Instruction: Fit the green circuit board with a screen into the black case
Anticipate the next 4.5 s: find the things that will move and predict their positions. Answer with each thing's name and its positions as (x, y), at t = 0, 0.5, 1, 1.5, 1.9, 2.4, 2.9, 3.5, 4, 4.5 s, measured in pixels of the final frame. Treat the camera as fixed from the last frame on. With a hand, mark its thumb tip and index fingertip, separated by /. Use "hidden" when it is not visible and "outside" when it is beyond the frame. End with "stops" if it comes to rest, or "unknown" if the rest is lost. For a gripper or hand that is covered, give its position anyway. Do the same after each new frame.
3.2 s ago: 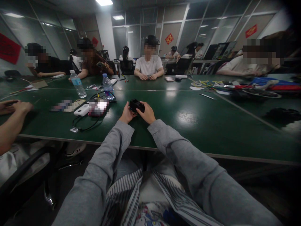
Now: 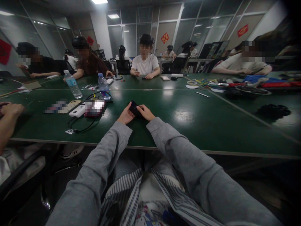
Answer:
black case: (135, 109) (134, 107) (146, 100) (144, 105) (144, 103) (135, 104) (133, 106) (132, 107) (133, 108) (138, 104)
left hand: (132, 103)/(135, 106) (128, 101)/(135, 105) (126, 101)/(134, 104) (124, 101)/(132, 104) (124, 101)/(133, 104) (125, 101)/(133, 105) (125, 101)/(132, 104) (127, 100)/(133, 103) (128, 100)/(136, 103) (137, 107)/(134, 104)
right hand: (136, 107)/(138, 108) (134, 112)/(136, 104) (145, 104)/(149, 97) (144, 108)/(148, 102) (144, 105)/(147, 100) (135, 108)/(137, 99) (135, 111)/(136, 100) (134, 108)/(136, 105) (135, 109)/(137, 105) (140, 105)/(142, 103)

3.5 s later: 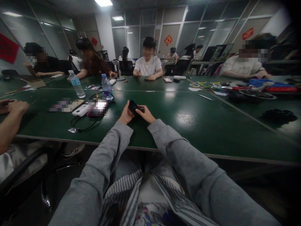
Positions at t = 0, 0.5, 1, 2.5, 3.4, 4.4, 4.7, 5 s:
black case: (135, 107) (135, 108) (141, 105) (138, 110) (137, 108) (152, 104) stops
left hand: (129, 101)/(135, 104) (131, 101)/(138, 104) (139, 107)/(136, 105) (134, 103)/(138, 105) (132, 102)/(137, 106) (126, 102)/(136, 105) stops
right hand: (136, 109)/(138, 106) (137, 110)/(139, 106) (142, 106)/(144, 104) (139, 107)/(139, 107) (137, 113)/(138, 103) (155, 104)/(159, 99) stops

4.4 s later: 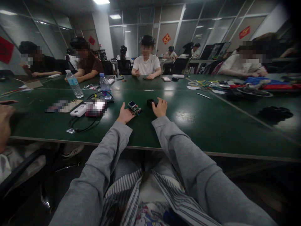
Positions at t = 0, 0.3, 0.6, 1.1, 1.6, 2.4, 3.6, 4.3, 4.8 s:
black case: (151, 104) (151, 104) (151, 104) (151, 104) (151, 103) (136, 106) (134, 107) stops
left hand: (124, 102)/(135, 104) (124, 103)/(135, 104) (125, 102)/(134, 105) (127, 100)/(134, 103) (124, 102)/(132, 104) (122, 102)/(131, 104) (125, 101)/(129, 104) (129, 102)/(132, 104) (131, 102)/(134, 104)
right hand: (153, 103)/(158, 98) (154, 103)/(159, 99) (154, 103)/(158, 100) (152, 105)/(156, 101) (152, 107)/(156, 102) (138, 110)/(139, 104) (137, 113)/(139, 107) (136, 109)/(138, 106) (136, 110)/(139, 107)

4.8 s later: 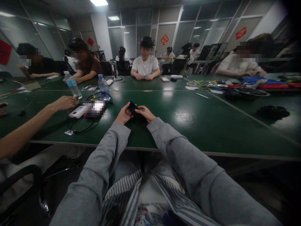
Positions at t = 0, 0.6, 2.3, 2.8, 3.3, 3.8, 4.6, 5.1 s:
black case: (134, 109) (137, 107) (135, 109) (135, 108) (140, 102) (145, 103) (144, 106) (144, 106)
right hand: (135, 110)/(138, 108) (138, 106)/(143, 107) (138, 109)/(141, 108) (134, 114)/(137, 107) (139, 106)/(143, 99) (145, 107)/(148, 102) (143, 109)/(147, 104) (144, 110)/(147, 104)

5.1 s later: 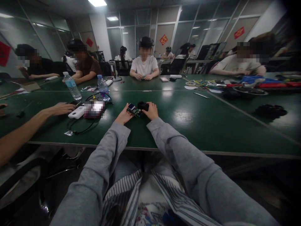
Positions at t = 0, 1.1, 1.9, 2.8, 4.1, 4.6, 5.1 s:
black case: (143, 106) (143, 106) (134, 108) (133, 110) (135, 109) (136, 106) (137, 106)
left hand: (128, 104)/(132, 106) (126, 104)/(131, 105) (125, 104)/(130, 107) (128, 103)/(131, 106) (131, 103)/(134, 104) (136, 107)/(134, 104) (137, 109)/(134, 104)
right hand: (143, 110)/(146, 104) (144, 110)/(145, 104) (135, 113)/(136, 105) (135, 117)/(135, 105) (136, 109)/(138, 106) (138, 107)/(140, 104) (139, 107)/(140, 104)

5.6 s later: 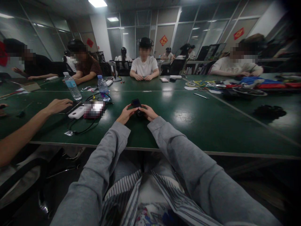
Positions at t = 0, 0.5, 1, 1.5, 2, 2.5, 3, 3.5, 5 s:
black case: (137, 106) (137, 107) (137, 107) (137, 107) (134, 104) (130, 98) stops
left hand: (137, 109)/(133, 103) (137, 109)/(134, 104) (137, 109)/(134, 104) (137, 109)/(134, 104) (132, 100)/(133, 101) (128, 94)/(128, 96) stops
right hand: (138, 108)/(140, 105) (138, 108)/(140, 105) (138, 108)/(139, 105) (138, 108)/(139, 106) (135, 104)/(136, 102) (131, 97)/(132, 97) (131, 98)/(132, 97) (131, 97)/(132, 97) (130, 102)/(131, 96)

